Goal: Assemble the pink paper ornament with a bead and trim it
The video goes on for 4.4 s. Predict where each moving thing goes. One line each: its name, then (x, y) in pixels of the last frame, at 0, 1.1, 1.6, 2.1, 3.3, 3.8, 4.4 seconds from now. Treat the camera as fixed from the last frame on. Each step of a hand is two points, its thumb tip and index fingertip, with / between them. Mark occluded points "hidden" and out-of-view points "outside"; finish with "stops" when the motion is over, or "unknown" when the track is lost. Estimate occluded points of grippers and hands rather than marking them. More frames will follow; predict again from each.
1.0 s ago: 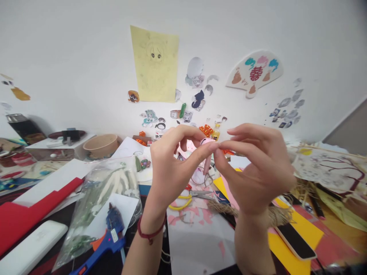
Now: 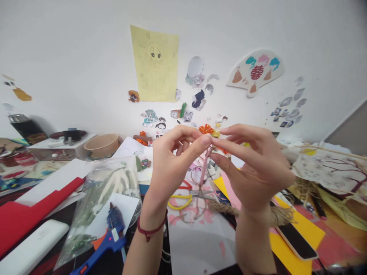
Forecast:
left hand: (213, 135)/(203, 144) (216, 136)/(210, 146) (213, 132)/(208, 144) (212, 135)/(208, 145) (216, 132)/(212, 147) (207, 126)/(205, 144) (206, 126)/(203, 137)
right hand: (214, 146)/(212, 140) (217, 144)/(218, 149) (217, 152)/(221, 143) (216, 148)/(221, 146) (219, 149)/(221, 152) (217, 155)/(224, 140) (221, 159)/(218, 146)

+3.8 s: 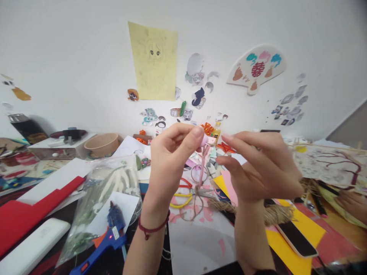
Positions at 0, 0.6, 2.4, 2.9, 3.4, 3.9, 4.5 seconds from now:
pink paper ornament with bead and twine: (203, 164) (201, 159) (246, 166) (247, 167) (233, 172) (226, 158) (218, 156)
left hand: (205, 124)/(203, 143) (204, 124)/(201, 136) (238, 152)/(253, 147) (243, 161)/(259, 151) (230, 153)/(250, 144) (218, 145)/(243, 136) (211, 143)/(243, 133)
right hand: (215, 153)/(222, 138) (219, 157)/(216, 144) (297, 132)/(277, 121) (306, 135)/(288, 122) (300, 132)/(292, 118) (290, 153)/(273, 132) (284, 153)/(252, 133)

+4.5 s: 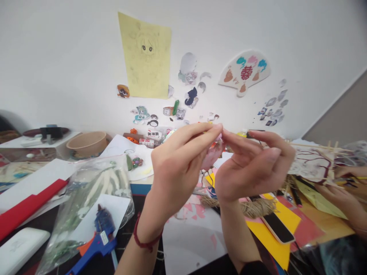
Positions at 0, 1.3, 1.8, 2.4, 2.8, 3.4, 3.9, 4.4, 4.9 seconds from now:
pink paper ornament with bead and twine: (212, 154) (209, 156) (211, 160) (201, 159) (205, 160) (205, 165) (204, 169) (206, 171) (211, 172)
left hand: (205, 141)/(237, 131) (203, 142)/(222, 129) (204, 136)/(214, 127) (200, 135)/(215, 126) (202, 134)/(215, 128) (207, 138)/(218, 132) (210, 141)/(226, 138) (214, 144)/(232, 142) (212, 142)/(229, 142)
right hand: (272, 150)/(244, 131) (246, 146)/(241, 132) (224, 148)/(238, 120) (239, 168)/(245, 139) (229, 151)/(231, 142) (217, 141)/(217, 140) (217, 143)/(220, 145) (221, 151)/(228, 142) (224, 146)/(226, 146)

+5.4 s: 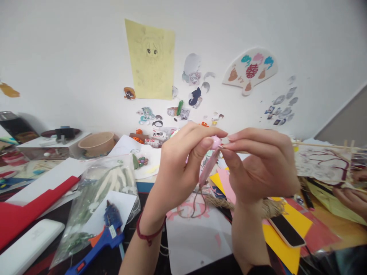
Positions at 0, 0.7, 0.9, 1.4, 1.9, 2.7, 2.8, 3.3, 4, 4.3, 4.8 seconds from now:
pink paper ornament with bead and twine: (209, 165) (194, 153) (197, 152) (192, 155) (191, 154) (192, 156) (192, 156) (195, 156) (194, 155) (194, 158) (196, 164)
left hand: (215, 139)/(232, 140) (199, 130)/(215, 128) (200, 132)/(213, 126) (195, 134)/(209, 128) (195, 137)/(210, 130) (196, 136)/(210, 131) (195, 135)/(210, 131) (197, 137)/(210, 130) (196, 131)/(201, 131) (201, 133)/(204, 137) (207, 138)/(201, 145)
right hand: (222, 144)/(224, 144) (230, 136)/(232, 136) (230, 134)/(235, 138) (237, 133)/(233, 142) (233, 135)/(227, 146) (217, 141)/(226, 143) (219, 142)/(229, 146) (228, 126)/(223, 132) (226, 125)/(222, 148) (217, 132)/(216, 128) (222, 130)/(221, 138)

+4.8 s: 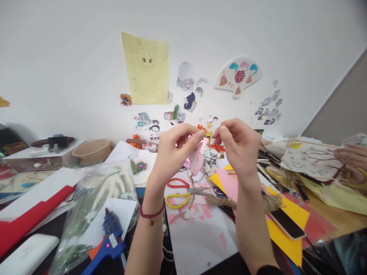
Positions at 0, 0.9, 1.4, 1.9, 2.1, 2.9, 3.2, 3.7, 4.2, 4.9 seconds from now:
pink paper ornament with bead and twine: (197, 159) (196, 161) (199, 163) (195, 168) (196, 168) (196, 165) (195, 166) (196, 168) stops
left hand: (206, 133)/(201, 141) (205, 133)/(201, 142) (207, 131)/(203, 143) (215, 135)/(203, 150) (215, 138)/(202, 151) (208, 132)/(200, 149) (208, 132)/(201, 149) (212, 135)/(201, 151) (214, 136)/(202, 152) (216, 138)/(201, 153)
right hand: (219, 126)/(218, 134) (224, 130)/(223, 130) (228, 131)/(221, 130) (216, 135)/(214, 134) (212, 140)/(215, 137) (222, 129)/(220, 133) (217, 132)/(213, 143) (211, 137)/(209, 140) (210, 139)/(208, 141) (207, 138)/(210, 139)

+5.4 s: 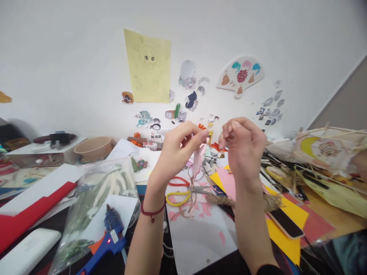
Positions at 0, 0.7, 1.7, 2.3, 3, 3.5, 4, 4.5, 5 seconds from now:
pink paper ornament with bead and twine: (198, 161) (203, 162) (202, 160) (199, 161) (195, 167) (199, 190) (176, 199) (179, 196) (182, 195)
left hand: (211, 131)/(205, 145) (217, 143)/(213, 143) (214, 139)/(209, 144) (214, 146)/(205, 147) (213, 155)/(199, 155) (214, 155)/(210, 175) (211, 152)/(185, 188) (207, 143)/(186, 185) (214, 149)/(190, 182)
right hand: (230, 119)/(228, 135) (214, 135)/(212, 134) (218, 133)/(219, 139) (215, 146)/(215, 149) (215, 156)/(215, 161) (218, 152)/(211, 153) (209, 148)/(201, 151) (212, 150)/(204, 151) (215, 149)/(210, 155)

